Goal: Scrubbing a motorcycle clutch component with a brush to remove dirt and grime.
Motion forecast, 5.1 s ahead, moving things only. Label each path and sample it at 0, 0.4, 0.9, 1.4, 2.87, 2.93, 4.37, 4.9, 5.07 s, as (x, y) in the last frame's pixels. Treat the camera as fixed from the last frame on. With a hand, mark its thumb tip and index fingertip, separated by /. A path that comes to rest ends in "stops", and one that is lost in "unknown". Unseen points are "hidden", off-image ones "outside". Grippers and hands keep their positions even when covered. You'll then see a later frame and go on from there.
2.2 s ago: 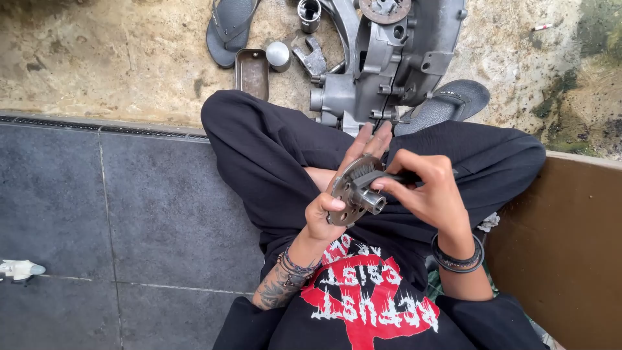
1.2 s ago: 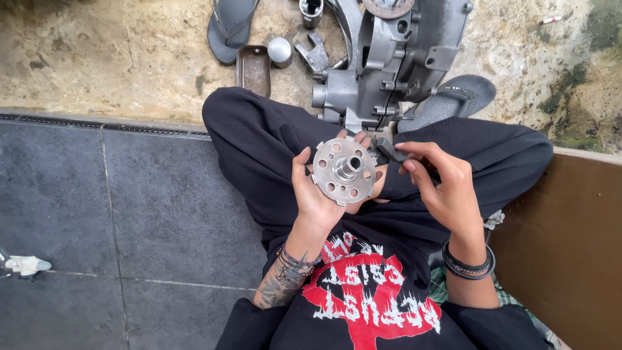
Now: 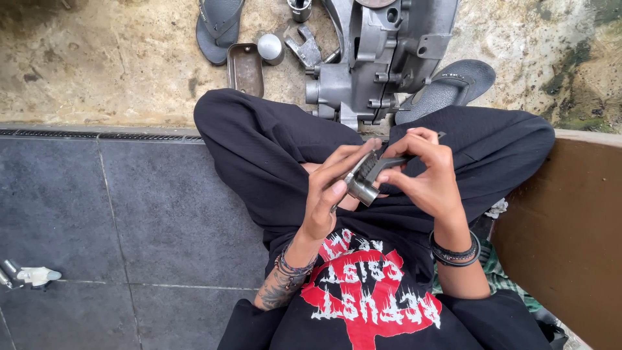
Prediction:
small black scrub brush: (389, 163) (391, 162) (384, 171) (392, 154) (598, 188) (589, 187) (393, 177) (391, 178) (387, 184)
left hand: (344, 184)/(371, 142) (341, 183)/(370, 141) (337, 197)/(371, 145) (342, 204)/(362, 146) (347, 217)/(364, 150) (347, 216)/(362, 150) (363, 199)/(374, 151) (365, 207)/(379, 158) (362, 202)/(377, 156)
right hand: (372, 174)/(384, 158) (374, 174)/(382, 159) (368, 187)/(376, 168) (377, 162)/(386, 156) (573, 162)/(586, 145) (574, 149)/(593, 123) (394, 175)/(395, 168) (382, 180)/(387, 174) (377, 183)/(381, 180)

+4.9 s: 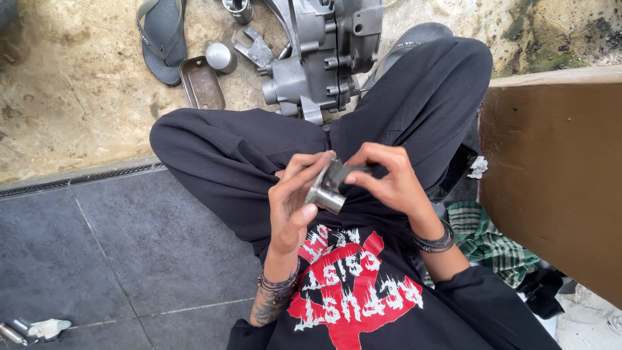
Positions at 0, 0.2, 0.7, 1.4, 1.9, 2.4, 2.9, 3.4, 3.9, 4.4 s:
round metal clutch plate with hub: (323, 189) (324, 188) (313, 184) (306, 183) (329, 188) (315, 180) (314, 180) (318, 184) (324, 185) (328, 187)
small black scrub brush: (352, 172) (348, 179) (350, 169) (353, 165) (386, 132) (354, 165) (350, 166) (348, 172) (357, 168) (358, 170)
left hand: (319, 211)/(331, 156) (316, 206)/(330, 155) (327, 206)/(325, 149) (284, 189)/(316, 152) (300, 183)/(318, 175) (299, 183)/(324, 155) (297, 180)/(323, 153) (301, 177)/(325, 156) (314, 177)/(333, 154) (315, 179)/(337, 154)
right hand: (343, 176)/(349, 169) (338, 180)/(343, 176) (348, 168)/(351, 167) (350, 160)/(352, 162) (388, 137)/(378, 140) (354, 165)/(351, 170) (350, 166)/(345, 172) (349, 171)/(347, 175) (353, 170)/(355, 167) (354, 170)/(357, 166)

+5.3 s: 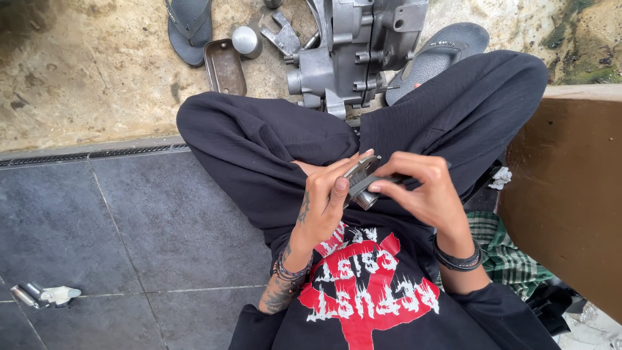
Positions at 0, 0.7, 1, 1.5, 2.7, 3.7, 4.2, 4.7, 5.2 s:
round metal clutch plate with hub: (360, 182) (357, 184) (357, 186) (355, 184) (341, 172) (347, 171) (384, 154) (389, 155) (389, 156)
small black scrub brush: (379, 180) (392, 173) (389, 172) (400, 166) (371, 169) (406, 157) (460, 149) (467, 148) (467, 148)
left hand: (342, 173)/(371, 150) (341, 173)/(370, 151) (346, 176)/(370, 155) (350, 175)/(366, 154) (331, 164)/(345, 140) (323, 151)/(343, 141) (363, 176)/(358, 153) (350, 171)/(348, 147) (350, 175)/(348, 150)
right hand: (374, 180)/(378, 176) (382, 176)/(384, 172) (381, 176)/(385, 172) (393, 168)/(398, 169) (374, 161)/(376, 167) (376, 165)/(378, 169) (424, 155)/(415, 154) (431, 156)/(423, 153) (431, 158)/(424, 153)

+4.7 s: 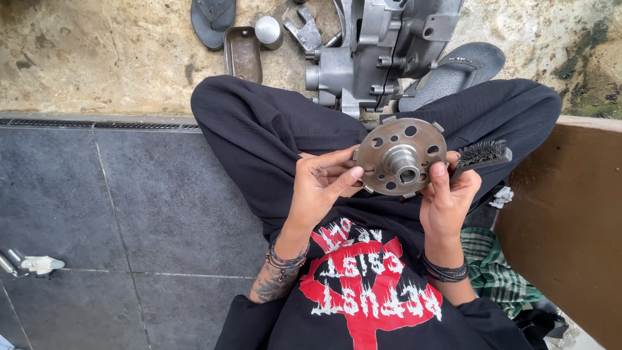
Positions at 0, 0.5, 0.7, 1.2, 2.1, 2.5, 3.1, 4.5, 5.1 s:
round metal clutch plate with hub: (400, 157) (399, 159) (399, 158) (396, 157) (364, 157) (353, 155) (355, 163) (360, 177) (362, 176)
small black scrub brush: (476, 158) (475, 159) (474, 159) (470, 156) (409, 142) (387, 157) (396, 154) (388, 166) (401, 152)
left hand: (362, 169)/(362, 145) (361, 173)/(360, 148) (363, 172)/(363, 147) (357, 163)/(355, 123) (378, 199)/(366, 114) (379, 187)/(357, 127) (392, 200)/(367, 136) (391, 206)/(376, 152) (392, 208)/(376, 156)
right hand: (440, 163)/(431, 159) (439, 165)/(432, 160) (438, 165)/(431, 159) (437, 167)/(427, 161) (422, 143)/(419, 132) (395, 154)/(392, 147) (402, 156)/(402, 148) (397, 162)/(389, 169) (405, 153)/(403, 178)

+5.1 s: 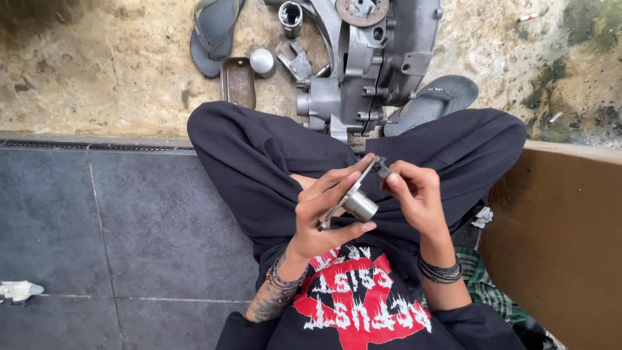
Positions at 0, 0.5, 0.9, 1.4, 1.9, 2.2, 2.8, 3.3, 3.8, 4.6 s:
round metal clutch plate with hub: (352, 195) (360, 198) (358, 198) (352, 198) (354, 196) (354, 192) (355, 192) (347, 189) (343, 191) (335, 179)
small black scrub brush: (387, 173) (392, 183) (382, 194) (390, 179) (385, 182) (373, 192) (386, 179) (370, 189) (373, 183) (371, 172)
left hand: (381, 225)/(364, 177) (384, 227)/(373, 176) (382, 230)/(369, 175) (379, 227)/(367, 172) (377, 226)/(363, 172) (380, 225)/(365, 171) (379, 222)/(365, 169) (373, 220)/(358, 165) (371, 222)/(352, 168) (358, 204)/(331, 152)
right hand: (390, 174)/(389, 196) (394, 179)/(393, 199) (386, 185)/(384, 200) (391, 179)/(392, 199) (384, 186)/(380, 203) (385, 186)/(380, 204) (384, 186)/(381, 204) (379, 185)/(377, 205) (382, 184)/(376, 203) (372, 185)/(366, 205)

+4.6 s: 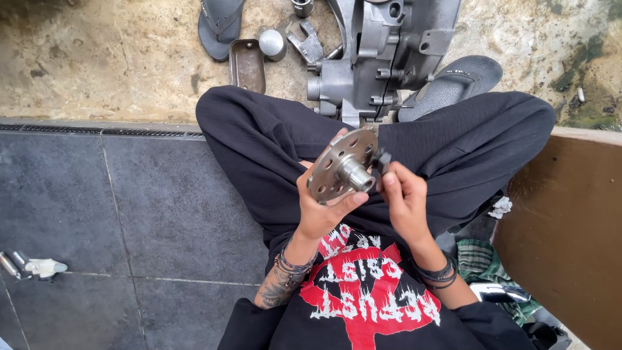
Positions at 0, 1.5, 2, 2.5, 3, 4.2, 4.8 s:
round metal clutch plate with hub: (344, 167) (352, 156) (348, 153) (358, 160) (361, 163) (360, 162) (340, 150)
small black scrub brush: (383, 161) (360, 188) (364, 188) (368, 195) (374, 197) (371, 192) (359, 196)
left hand: (367, 194)/(341, 139) (313, 145)/(347, 142) (313, 154)/(338, 111) (324, 168)/(352, 117) (332, 179)/(356, 115) (345, 191)/(363, 110) (320, 177)/(341, 101)
right hand: (383, 175)/(376, 196) (370, 188)/(369, 184) (367, 191)/(363, 185) (372, 201)/(369, 194) (381, 203)/(377, 186) (377, 202)/(371, 172) (367, 206)/(357, 182)

